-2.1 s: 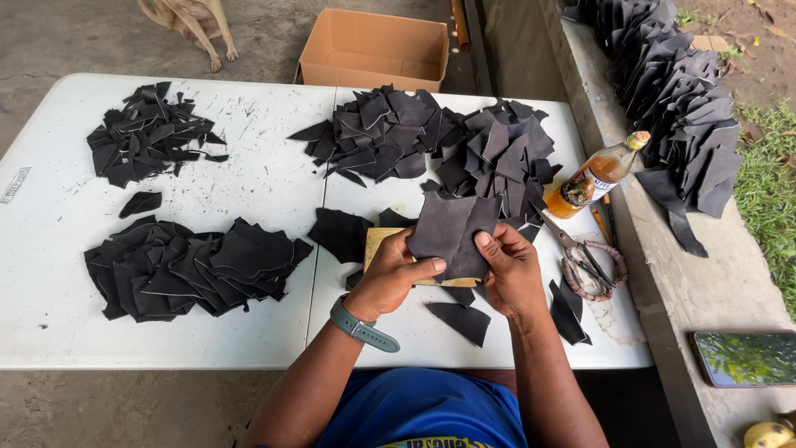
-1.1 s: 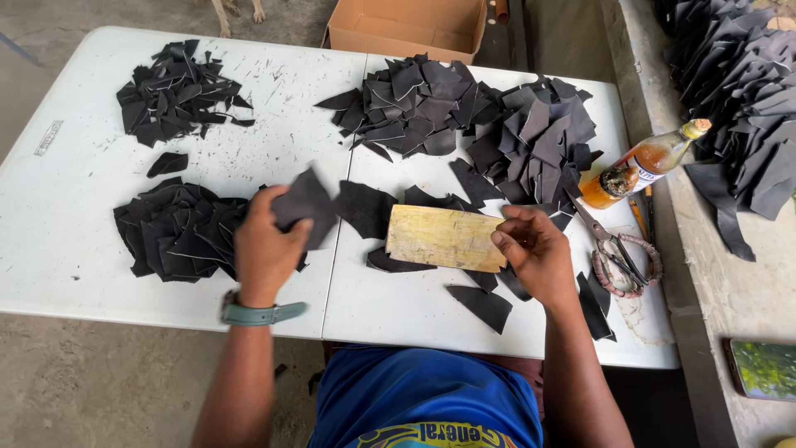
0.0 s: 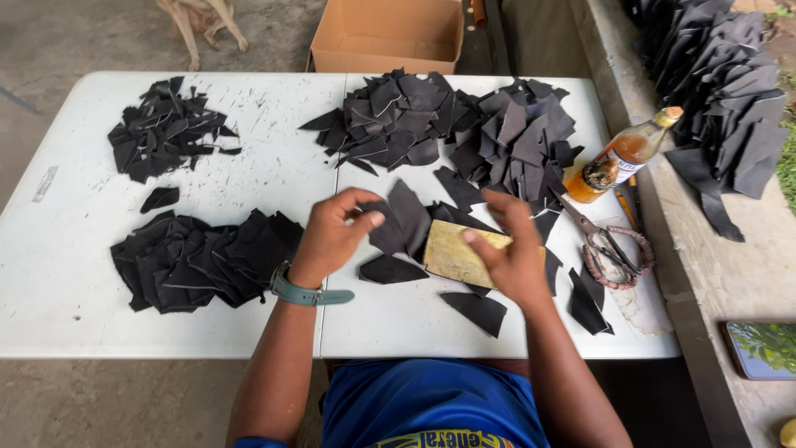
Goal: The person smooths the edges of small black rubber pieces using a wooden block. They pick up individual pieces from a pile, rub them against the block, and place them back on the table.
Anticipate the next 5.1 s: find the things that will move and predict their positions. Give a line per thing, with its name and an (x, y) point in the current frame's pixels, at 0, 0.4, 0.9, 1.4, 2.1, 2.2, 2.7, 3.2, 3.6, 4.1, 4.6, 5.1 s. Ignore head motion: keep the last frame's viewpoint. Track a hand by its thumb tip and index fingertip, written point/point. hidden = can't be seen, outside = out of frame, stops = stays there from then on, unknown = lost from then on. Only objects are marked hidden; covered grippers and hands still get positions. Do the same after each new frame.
yellowish wooden block: (479, 258) (483, 253) (483, 253) (487, 261) (403, 156) (414, 159) (408, 156) (437, 193) (428, 209) (450, 230) (451, 212) (378, 161)
notched black rubber strip: (383, 227) (383, 192) (460, 242) (454, 253) (368, 190) (380, 193) (380, 191) (406, 210) (397, 214) (419, 228) (431, 206) (346, 160)
long angular black rubber strip: hidden (469, 338) (520, 267) (536, 255) (535, 248) stops
curved black rubber strip: hidden hidden hidden hidden (468, 311) (446, 298) (416, 302) stops
tapered black rubber piece: hidden hidden hidden hidden (461, 269) (461, 269) (461, 269) (458, 264) (496, 253) (511, 241) (481, 211) (617, 194)
left hand: (380, 217)/(382, 203) (383, 208)/(383, 198) (456, 247)/(453, 241) (455, 258)/(443, 219) (349, 180)/(344, 168) (358, 180)/(354, 170) (354, 185)/(349, 162) (393, 201)/(386, 173) (392, 200)/(384, 184) (420, 209)/(414, 197) (423, 232)/(425, 217) (339, 195)/(331, 182)
right hand: (464, 233)/(485, 199) (463, 325)/(467, 324) (516, 272)/(534, 244) (523, 270)/(527, 261) (471, 314)/(471, 295) (449, 300)/(450, 284) (482, 245)/(483, 233) (471, 280)/(481, 261) (520, 268)/(512, 260) (514, 250)/(521, 252) (498, 230)/(497, 228) (610, 223)/(620, 221)

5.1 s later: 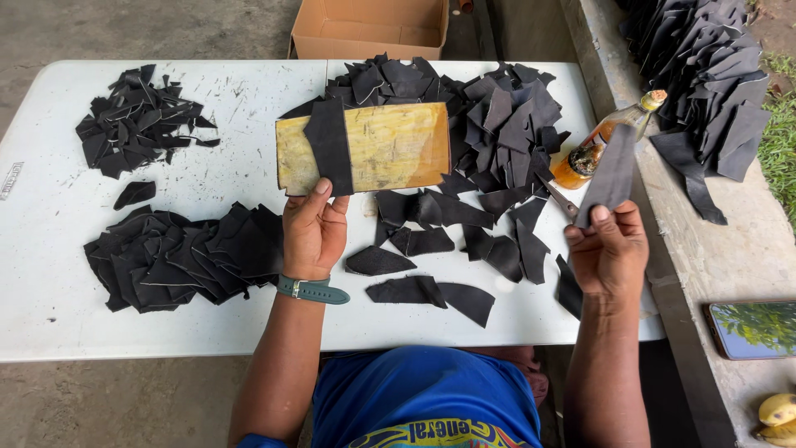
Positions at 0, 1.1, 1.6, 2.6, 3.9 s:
yellowish wooden block: (363, 148) (372, 165) (411, 191) (432, 202) (430, 208)
notched black rubber strip: (330, 147) (351, 165) (396, 187) (421, 198) (416, 204)
tapered black rubber piece: (608, 177) (441, 258) stops
pointed wavy black rubber piece: hidden (467, 224) (492, 219) (450, 203) (446, 209)
left hand: (324, 185)/(315, 171) (357, 202)/(349, 180) (396, 218)/(385, 199) (416, 228)/(406, 210) (410, 234)/(401, 218)
right hand: (601, 206)/(611, 203) (478, 245)/(488, 234) (509, 229)/(505, 208) (468, 212)/(470, 192) (513, 223)/(510, 212)

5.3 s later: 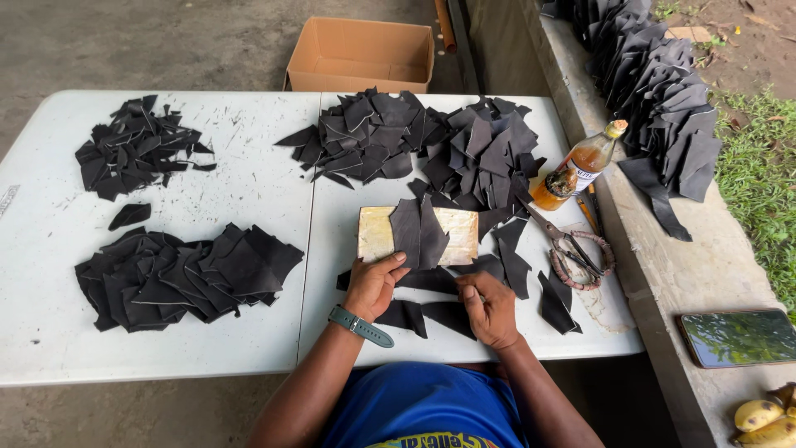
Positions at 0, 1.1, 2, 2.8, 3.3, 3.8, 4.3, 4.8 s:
yellowish wooden block: (418, 235) (424, 237) (432, 236) (429, 248) (446, 236) (427, 246) stops
notched black rubber strip: (405, 231) (411, 231) (405, 246) (399, 228) (389, 211) (381, 243) (389, 238) (395, 245)
pointed wavy black rubber piece: (432, 233) (438, 234) (420, 264) (405, 252) (405, 227) (406, 249) (414, 243) (421, 248)
left hand: (401, 256)/(393, 237) (404, 256)/(397, 238) (380, 257)/(364, 232) (377, 220)/(367, 207) (364, 225)/(354, 218) (389, 242)/(400, 236) (369, 221)/(396, 228) (373, 228)/(405, 224)
right hand: (471, 282)/(462, 282) (475, 261)/(486, 245) (484, 257)/(492, 241) (483, 261)/(488, 243) (490, 257)/(499, 241) (480, 258)/(490, 239) (437, 259)/(450, 248) (435, 266)/(477, 225)

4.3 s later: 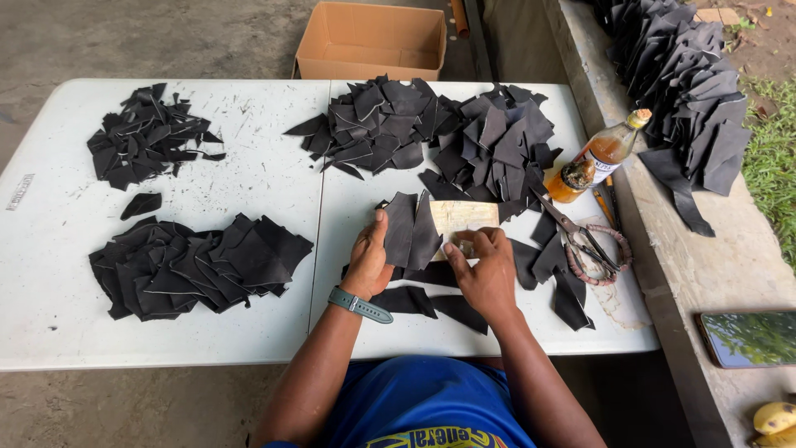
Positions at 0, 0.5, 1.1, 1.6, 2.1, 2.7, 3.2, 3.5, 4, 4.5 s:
yellowish wooden block: (439, 230) (444, 234) (446, 239) (454, 246) (454, 246) (426, 247) (386, 179) (370, 184) (366, 177) (374, 181)
notched black rubber strip: (399, 228) (405, 235) (403, 238) (404, 239) (412, 247) (384, 241) (329, 199) (320, 211) stops
pointed wavy black rubber piece: (424, 233) (431, 238) (428, 241) (429, 243) (433, 261) (562, 263) stops
left hand: (379, 211)/(406, 218) (382, 218)/(415, 214) (380, 220)/(421, 222) (409, 238)/(424, 231) (409, 237)/(426, 230) (391, 235)/(383, 212) (331, 192)/(329, 181) (316, 200)/(308, 186) stops
right hand: (447, 249)/(461, 239) (445, 257)/(489, 215) (440, 256)/(487, 216) (427, 265)/(438, 219) (427, 256)/(431, 240) (544, 279)/(569, 230) (485, 247)/(487, 239) (471, 275)/(471, 268) (402, 297)/(400, 287) (357, 281)/(344, 262)

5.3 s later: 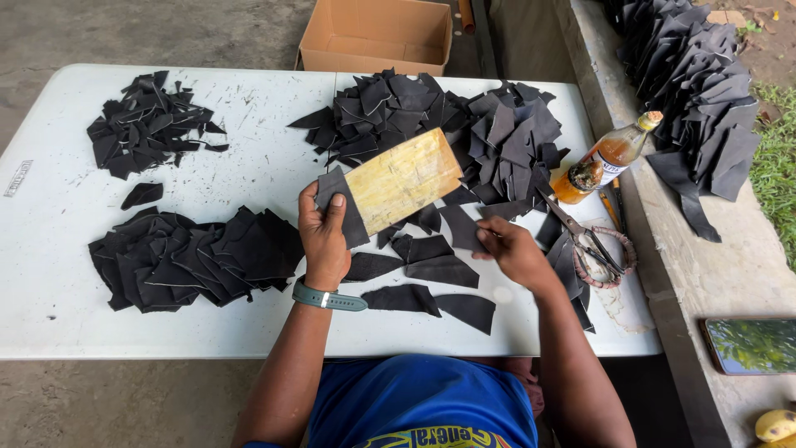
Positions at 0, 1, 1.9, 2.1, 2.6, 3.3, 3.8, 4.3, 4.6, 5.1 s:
yellowish wooden block: (392, 184) (444, 256) stops
notched black rubber strip: (341, 208) (421, 232) (429, 243) (429, 243) (427, 244) (426, 225) (418, 202) (432, 205) stops
pointed black rubber wedge: (463, 229) (465, 239) (456, 244) (455, 243) (453, 245) (455, 222) (501, 219) (471, 200) stops
left hand: (339, 197)/(332, 180) (417, 211)/(416, 210) (429, 230)/(427, 215) (429, 229)/(426, 214) (427, 228)/(425, 214) (434, 223)/(437, 208) (433, 224)/(434, 207) (445, 242)/(444, 207) stops
right hand: (479, 241)/(476, 231) (468, 221)/(464, 212) (452, 221)/(452, 213) (452, 221)/(452, 213) (449, 221)/(450, 213) (463, 242)/(465, 220) (478, 236)/(481, 230) (466, 244)/(465, 233) (466, 247)/(463, 231) (459, 248)/(464, 241)

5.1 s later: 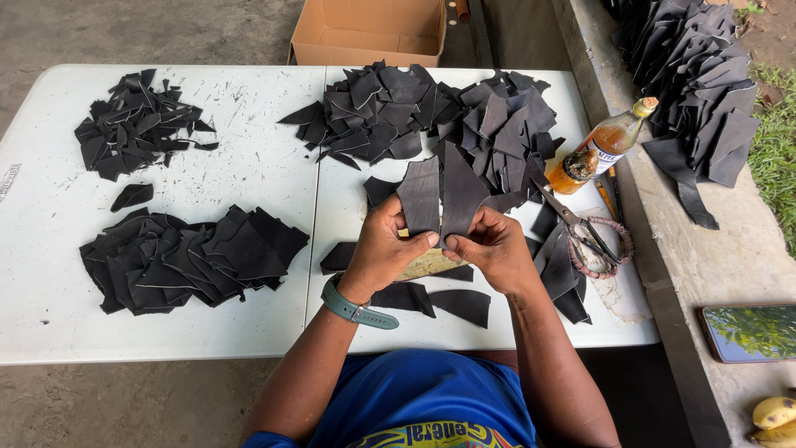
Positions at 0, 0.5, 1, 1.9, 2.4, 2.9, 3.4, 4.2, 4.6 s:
notched black rubber strip: (420, 199) (418, 207) (426, 219) (426, 217) (429, 225) (420, 244) (422, 241) (432, 245) (434, 255)
pointed black rubber wedge: (461, 194) (457, 201) (464, 214) (464, 214) (461, 223) (452, 247) (456, 235) (459, 239) (463, 253)
left hand: (435, 236)/(431, 204) (431, 242)/(430, 216) (434, 242)/(442, 227) (435, 230)/(441, 211) (437, 235)/(438, 228) (431, 227)/(437, 216) (430, 226)/(436, 212) (442, 241)/(443, 221) (446, 226)/(452, 217)
right hand: (450, 241)/(455, 234) (445, 245)/(453, 244) (453, 247)/(453, 220) (451, 234)/(452, 219) (448, 238)/(455, 238) (450, 236)/(456, 232) (449, 232)/(454, 232) (453, 249)/(459, 230) (468, 227)/(466, 224)

